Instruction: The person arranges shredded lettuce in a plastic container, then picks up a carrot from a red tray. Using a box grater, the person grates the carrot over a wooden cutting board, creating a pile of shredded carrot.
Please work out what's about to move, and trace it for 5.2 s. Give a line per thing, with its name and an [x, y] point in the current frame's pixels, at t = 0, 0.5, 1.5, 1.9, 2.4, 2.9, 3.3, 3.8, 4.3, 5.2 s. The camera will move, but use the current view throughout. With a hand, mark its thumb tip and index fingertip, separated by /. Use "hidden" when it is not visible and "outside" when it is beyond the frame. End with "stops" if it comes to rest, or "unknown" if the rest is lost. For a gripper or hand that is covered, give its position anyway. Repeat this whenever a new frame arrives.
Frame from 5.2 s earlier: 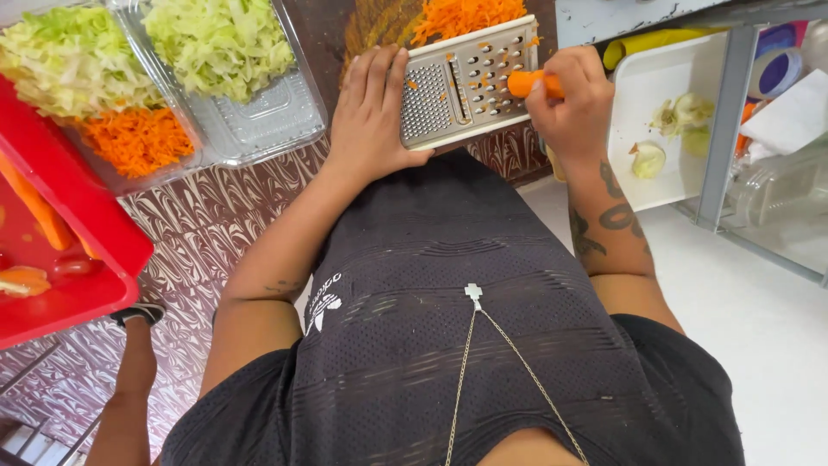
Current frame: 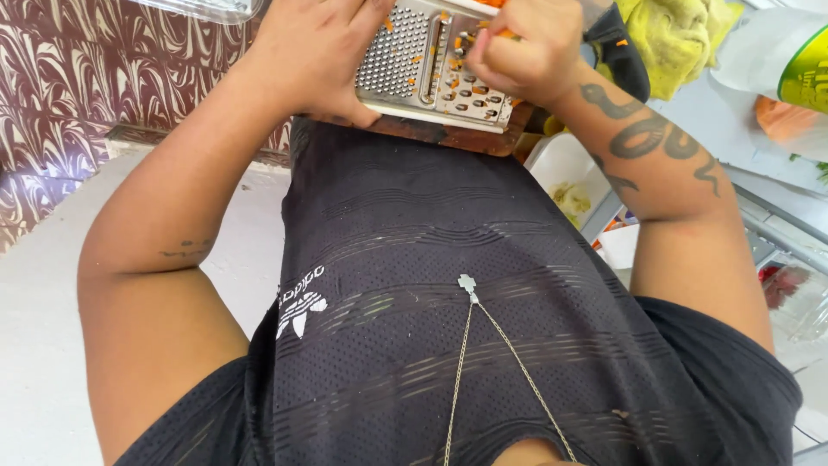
metal grater with white frame: hidden [426, 59] [434, 58] [429, 56] [432, 54] [440, 49] [437, 50] [428, 62] [433, 52] [434, 65]
peeled carrot piece: [497, 26] [450, 17] [553, 90] [515, 87] [494, 83] [512, 80] [481, 80] [492, 68] [507, 63] hidden
right hand: [479, 35]/[502, 60] [446, 18]/[468, 45] [533, 86]/[566, 95] [509, 67]/[516, 75] [522, 105]/[518, 121] [511, 104]/[505, 121] [480, 105]/[479, 119] [495, 89]/[491, 109] [502, 81]/[497, 97] [520, 69]/[499, 74]

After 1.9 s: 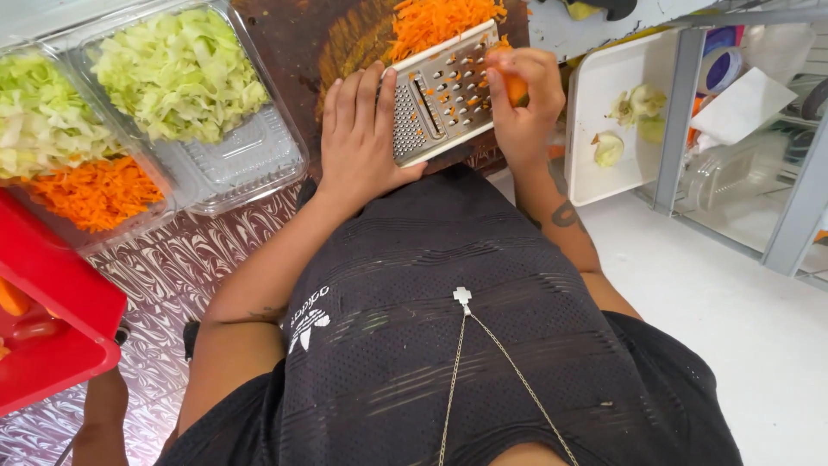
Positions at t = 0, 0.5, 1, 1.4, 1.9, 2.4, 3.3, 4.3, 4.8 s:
peeled carrot piece: [510, 78] [492, 83] [505, 69] [481, 87] [484, 74] [493, 61] hidden hidden hidden
left hand: [426, 161]/[390, 72] [435, 148]/[390, 73] [439, 145]/[393, 72] [439, 152]/[393, 73] [439, 155]/[393, 75] [438, 154]/[394, 72] [434, 159]/[394, 70] [434, 156]/[394, 65] [439, 146]/[394, 64]
right hand: [496, 67]/[505, 69] [524, 85]/[529, 95] [515, 89]/[519, 101] [490, 107]/[497, 114] [495, 89]/[502, 101] [497, 79]/[501, 88] [505, 62]/[492, 71] [475, 63]/[472, 82] [473, 71]/[471, 95]

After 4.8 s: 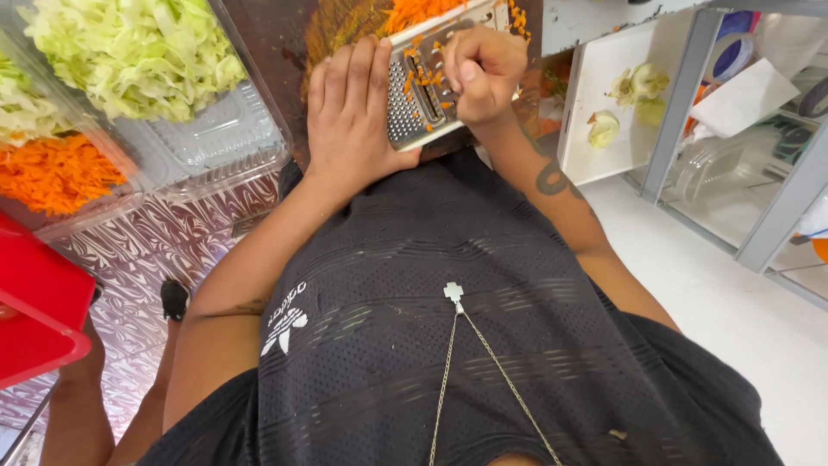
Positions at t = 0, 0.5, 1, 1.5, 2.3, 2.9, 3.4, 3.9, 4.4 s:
peeled carrot piece: hidden hidden hidden [492, 66] [473, 55] [460, 56] [469, 56] [459, 54] hidden
left hand: [428, 135]/[381, 40] [434, 129]/[380, 41] [432, 131]/[383, 44] [431, 144]/[377, 40] [422, 134]/[373, 38] [424, 134]/[374, 39] [420, 136]/[375, 40] [416, 137]/[377, 38] [410, 133]/[375, 36]
right hand: [471, 55]/[467, 80] [463, 82]/[457, 105] [482, 81]/[474, 107] [531, 32]/[532, 40] [501, 46]/[508, 64] [489, 63]/[495, 73] [497, 53]/[498, 75] [472, 58]/[464, 79] [465, 40]/[468, 57]

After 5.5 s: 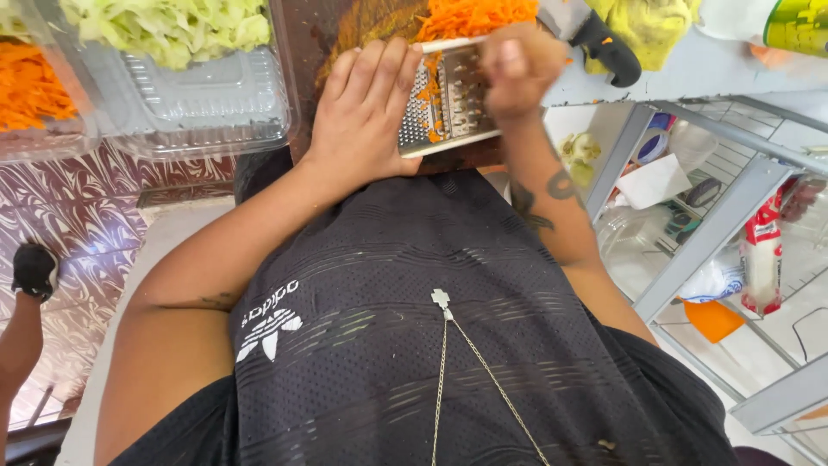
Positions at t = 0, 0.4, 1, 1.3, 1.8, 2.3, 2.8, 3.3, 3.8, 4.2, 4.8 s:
metal grater with white frame: [450, 97] [444, 96] [437, 86] [437, 86] [437, 86] [437, 86] [437, 86] [437, 86] [437, 86] [447, 79] [407, 94]
peeled carrot piece: hidden [487, 81] outside [547, 38] [553, 75] [541, 57] [550, 66] [539, 72] [556, 53] [614, 50] [501, 125]
left hand: [420, 151]/[414, 43] [421, 156]/[414, 39] [532, 94]/[541, 27] [547, 76]/[547, 22] [542, 93]/[535, 71] [437, 18]/outside [551, 86]/[548, 68] [503, 61]/[503, 69] [461, 43]/[467, 37] [472, 160]/[444, 48] [432, 170]/[406, 61]
right hand: [497, 42]/[480, 69] [542, 27]/[522, 52] [572, 4]/outside [577, 14]/[550, 16] [571, 43]/[539, 53] [567, 29]/[539, 41] [563, 30]/[542, 41] [560, 45]/[536, 52] [585, 28]/[561, 35] [619, 56]/[620, 27] [495, 133]/[508, 116]

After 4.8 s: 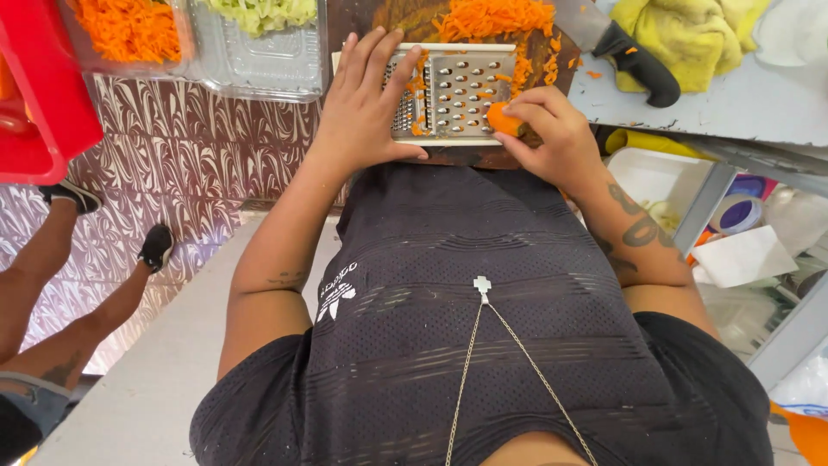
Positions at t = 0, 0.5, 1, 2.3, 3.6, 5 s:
peeled carrot piece: [506, 119] [584, 99] [473, 146] hidden hidden hidden
left hand: [438, 156]/[417, 48] [414, 146]/[425, 62] [398, 147]/[411, 33] [396, 148]/[410, 57] [388, 152]/[392, 65] [386, 148]/[391, 69]
right hand: [501, 129]/[511, 109] [575, 106]/[597, 101] [459, 136]/[456, 121] [434, 92]/[457, 43] [425, 121]/[468, 52] [394, 171]/[404, 99]

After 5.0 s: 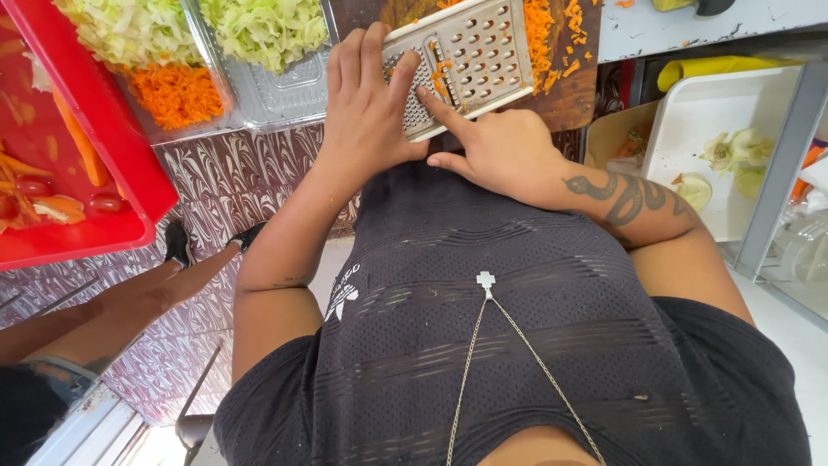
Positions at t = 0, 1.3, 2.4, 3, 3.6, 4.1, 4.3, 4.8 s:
metal grater with white frame: [445, 70] [441, 70] [419, 66] [425, 67] [424, 70] [428, 65] [424, 86] [421, 93]
peeled carrot piece: hidden hidden [585, 47] [593, 29] [600, 12] hidden hidden hidden
left hand: [421, 139]/[408, 57] [423, 142]/[406, 57] [403, 147]/[370, 68] [399, 143]/[386, 68] [383, 137]/[376, 59] [365, 74]/[445, 93] [368, 89]/[452, 114] [359, 104]/[452, 137]
right hand: [434, 160]/[428, 84] [464, 125]/[513, 35] [554, 20]/[545, 9] [468, 31]/outside outside [453, 125]/[444, 84] [469, 144]/[452, 79] [487, 161]/[459, 89]

